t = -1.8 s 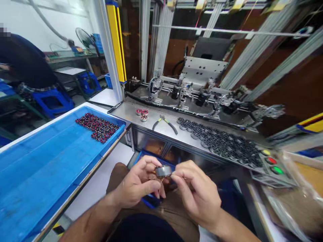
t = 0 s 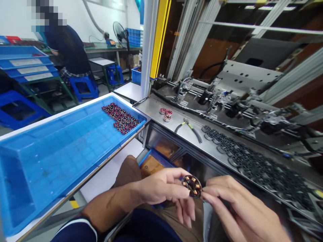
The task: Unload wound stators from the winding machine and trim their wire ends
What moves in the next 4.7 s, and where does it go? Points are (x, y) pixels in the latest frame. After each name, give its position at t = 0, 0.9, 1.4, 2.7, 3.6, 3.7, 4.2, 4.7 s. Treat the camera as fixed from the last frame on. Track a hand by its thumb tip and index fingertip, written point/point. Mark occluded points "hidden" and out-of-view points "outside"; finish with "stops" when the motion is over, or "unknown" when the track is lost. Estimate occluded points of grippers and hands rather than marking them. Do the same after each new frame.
copper-wound stator: (191, 186) (190, 170) (186, 178) (190, 172) (199, 182) (199, 181) (188, 174) (191, 177)
left hand: (187, 189)/(196, 189) (180, 179)/(184, 159) (178, 174)/(188, 185) (188, 183)/(186, 168) (192, 202)/(191, 170) (197, 203)/(195, 171) (189, 187)/(195, 168) (186, 183)/(204, 176)
right hand: (205, 192)/(202, 195) (207, 177)/(205, 185) (209, 188)/(205, 193) (210, 178)/(207, 189) (196, 188)/(207, 176) (199, 188)/(209, 178) (209, 195)/(205, 192) (207, 207)/(214, 194)

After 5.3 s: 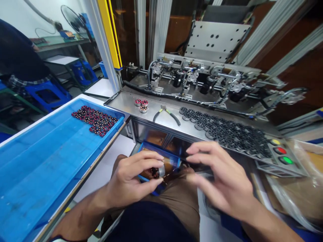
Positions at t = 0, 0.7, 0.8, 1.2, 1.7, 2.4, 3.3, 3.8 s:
copper-wound stator: (158, 171) (142, 156) (139, 156) (131, 157) (139, 151) (148, 160) (146, 163) (147, 167)
green and black wire cutters: (165, 112) (165, 112) (162, 111) (163, 105) (174, 198) (165, 186) stops
left hand: (159, 179)/(165, 166) (144, 166)/(143, 150) (140, 162)/(139, 149) (132, 158)/(132, 151) (143, 159)/(142, 143) (151, 169)/(150, 151) (146, 167)/(148, 158) (147, 174)/(149, 162)
right hand: (182, 173)/(182, 163) (165, 118)/(167, 111) (167, 116)/(169, 112) (171, 110)/(169, 108) (176, 205)/(169, 192) (170, 202)/(158, 172) (168, 203)/(157, 173) (169, 199)/(158, 172)

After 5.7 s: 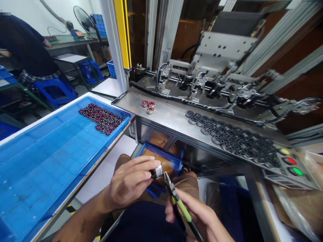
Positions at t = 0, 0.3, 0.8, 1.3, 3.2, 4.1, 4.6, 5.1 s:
copper-wound stator: (157, 171) (157, 172) (157, 170) (134, 158) (92, 125) hidden hidden hidden
copper-wound stator: (150, 110) (150, 110) (150, 110) (150, 110) (150, 110) (150, 110) (149, 110) (141, 112)
green and black wire cutters: (176, 200) (176, 199) (177, 197) (180, 157) (165, 113) stops
left hand: (151, 177)/(154, 175) (152, 176)/(153, 177) (150, 174)/(154, 172) (127, 170)/(127, 140) (96, 121)/(94, 119) (90, 101)/(88, 98) (151, 107)/(149, 103) (147, 113)/(139, 96)
right hand: (189, 238)/(177, 190) (187, 236)/(174, 187) (180, 228)/(165, 186) (179, 169)/(175, 148) unknown

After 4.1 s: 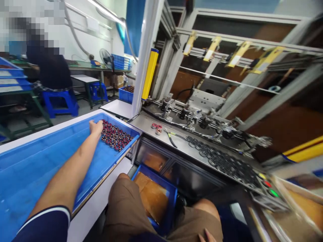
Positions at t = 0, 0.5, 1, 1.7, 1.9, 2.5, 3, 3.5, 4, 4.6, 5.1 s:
copper-wound stator: (158, 132) (158, 131) (154, 132) (187, 177) (189, 176) (190, 181) (189, 182) (190, 182) (185, 181) (187, 184) (183, 181)
left hand: (112, 117)/(110, 115) (161, 130)/(159, 126) (159, 134)/(155, 120) (189, 184)/(183, 153) (189, 185)/(191, 155) (189, 189)/(192, 162) (192, 193)/(187, 160) (194, 192)/(194, 167) (193, 190)/(194, 173) (188, 191)/(195, 175) (186, 189)/(190, 172)

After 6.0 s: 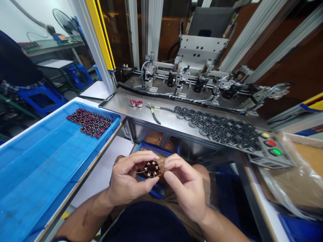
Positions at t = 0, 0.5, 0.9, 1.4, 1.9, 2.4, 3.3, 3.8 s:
copper-wound stator: (151, 169) (149, 162) (152, 165) (153, 168) (154, 170) (160, 169) (162, 163) (163, 165)
left hand: (157, 177)/(156, 158) (156, 169)/(154, 151) (156, 174)/(156, 154) (158, 181)/(160, 157) (162, 183)/(161, 158) (164, 184)/(167, 161) (154, 172)/(163, 159) (149, 180)/(146, 169)
right hand: (165, 170)/(165, 173) (165, 172)/(165, 168) (166, 165)/(165, 172) (166, 171)/(165, 174) (168, 182)/(168, 166) (172, 174)/(168, 176) (175, 164)/(171, 169) (176, 160)/(173, 170)

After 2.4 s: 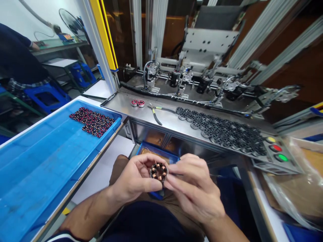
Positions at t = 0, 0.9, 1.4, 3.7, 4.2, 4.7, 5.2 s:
copper-wound stator: (159, 173) (161, 166) (162, 168) (134, 160) (146, 165) (133, 163) (147, 155)
left hand: (163, 188)/(166, 164) (153, 175)/(163, 161) (147, 183)/(145, 172) (131, 198)/(128, 153) (142, 152)/(159, 168) (114, 146)/(133, 143) (141, 162)/(142, 149)
right hand: (171, 178)/(167, 180) (175, 168)/(171, 173) (176, 164)/(172, 174) unknown

